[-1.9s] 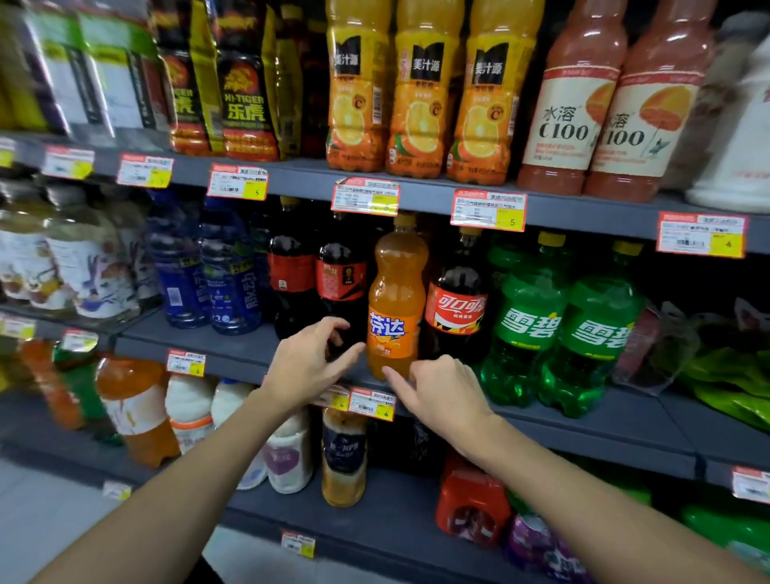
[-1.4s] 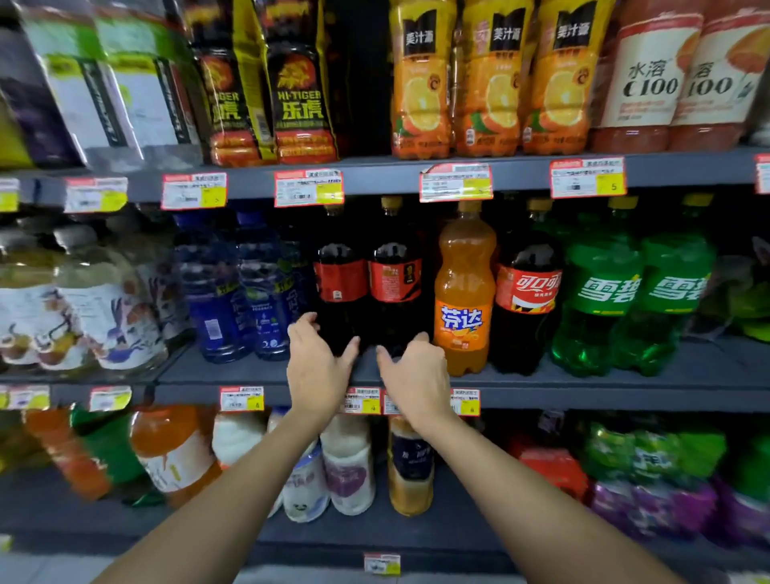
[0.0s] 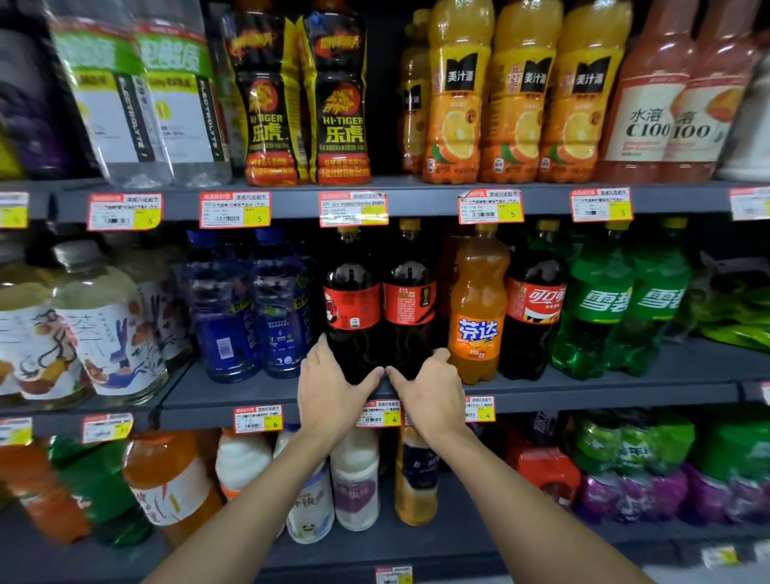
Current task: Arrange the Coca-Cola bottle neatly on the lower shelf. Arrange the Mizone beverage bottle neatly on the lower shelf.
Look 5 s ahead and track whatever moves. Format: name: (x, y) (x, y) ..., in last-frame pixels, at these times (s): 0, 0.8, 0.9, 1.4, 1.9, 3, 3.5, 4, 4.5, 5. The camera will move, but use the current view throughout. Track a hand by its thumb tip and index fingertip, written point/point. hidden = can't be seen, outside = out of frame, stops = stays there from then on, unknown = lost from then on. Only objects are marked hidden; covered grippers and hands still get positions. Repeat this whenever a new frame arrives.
left hand: (379, 364)/(325, 336) (360, 372)/(318, 340) (362, 372)/(317, 340) (371, 377)/(324, 351) (371, 380)/(326, 341) (359, 383)/(329, 337) (363, 383)/(328, 336) (366, 384)/(329, 338) (316, 364)/(300, 348) (258, 364)/(195, 342)
right hand: (393, 363)/(430, 361) (392, 365)/(440, 344) (388, 364)/(435, 338) (389, 375)/(442, 342) (392, 384)/(439, 351) (404, 380)/(437, 340) (406, 377)/(440, 338) (409, 378)/(444, 341) (362, 378)/(386, 394) (264, 367)/(305, 346)

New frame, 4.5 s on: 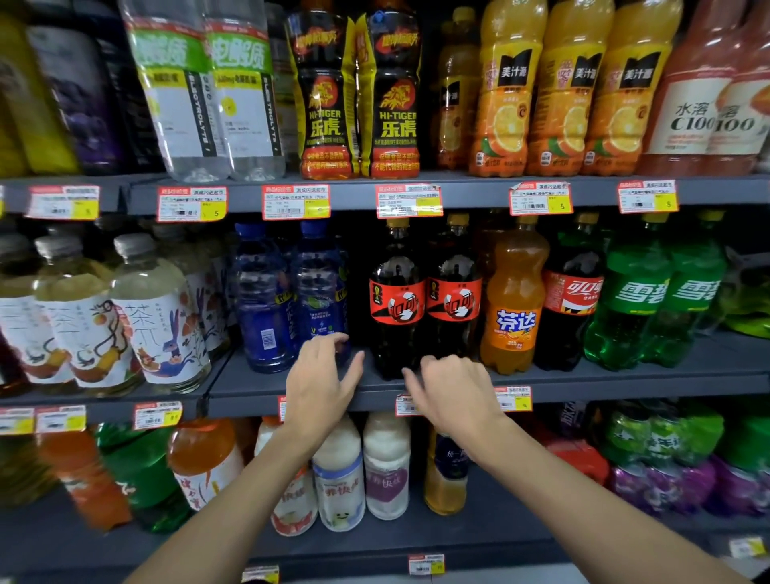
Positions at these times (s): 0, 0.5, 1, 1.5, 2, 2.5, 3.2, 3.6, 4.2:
left hand: (358, 354)/(341, 338) (299, 355)/(239, 333) (293, 354)/(245, 347) (292, 357)/(250, 350) (295, 350)/(244, 346) (292, 350)/(246, 344) (277, 365)/(257, 344) (282, 387)/(247, 347) (280, 386)/(248, 341)
right hand: (405, 366)/(428, 382) (307, 357)/(344, 337) (309, 353)/(341, 343) (302, 357)/(348, 327) (303, 356)/(346, 335) (298, 361)/(343, 339) (301, 370)/(334, 344) (300, 381)/(345, 347) (311, 383)/(337, 340)

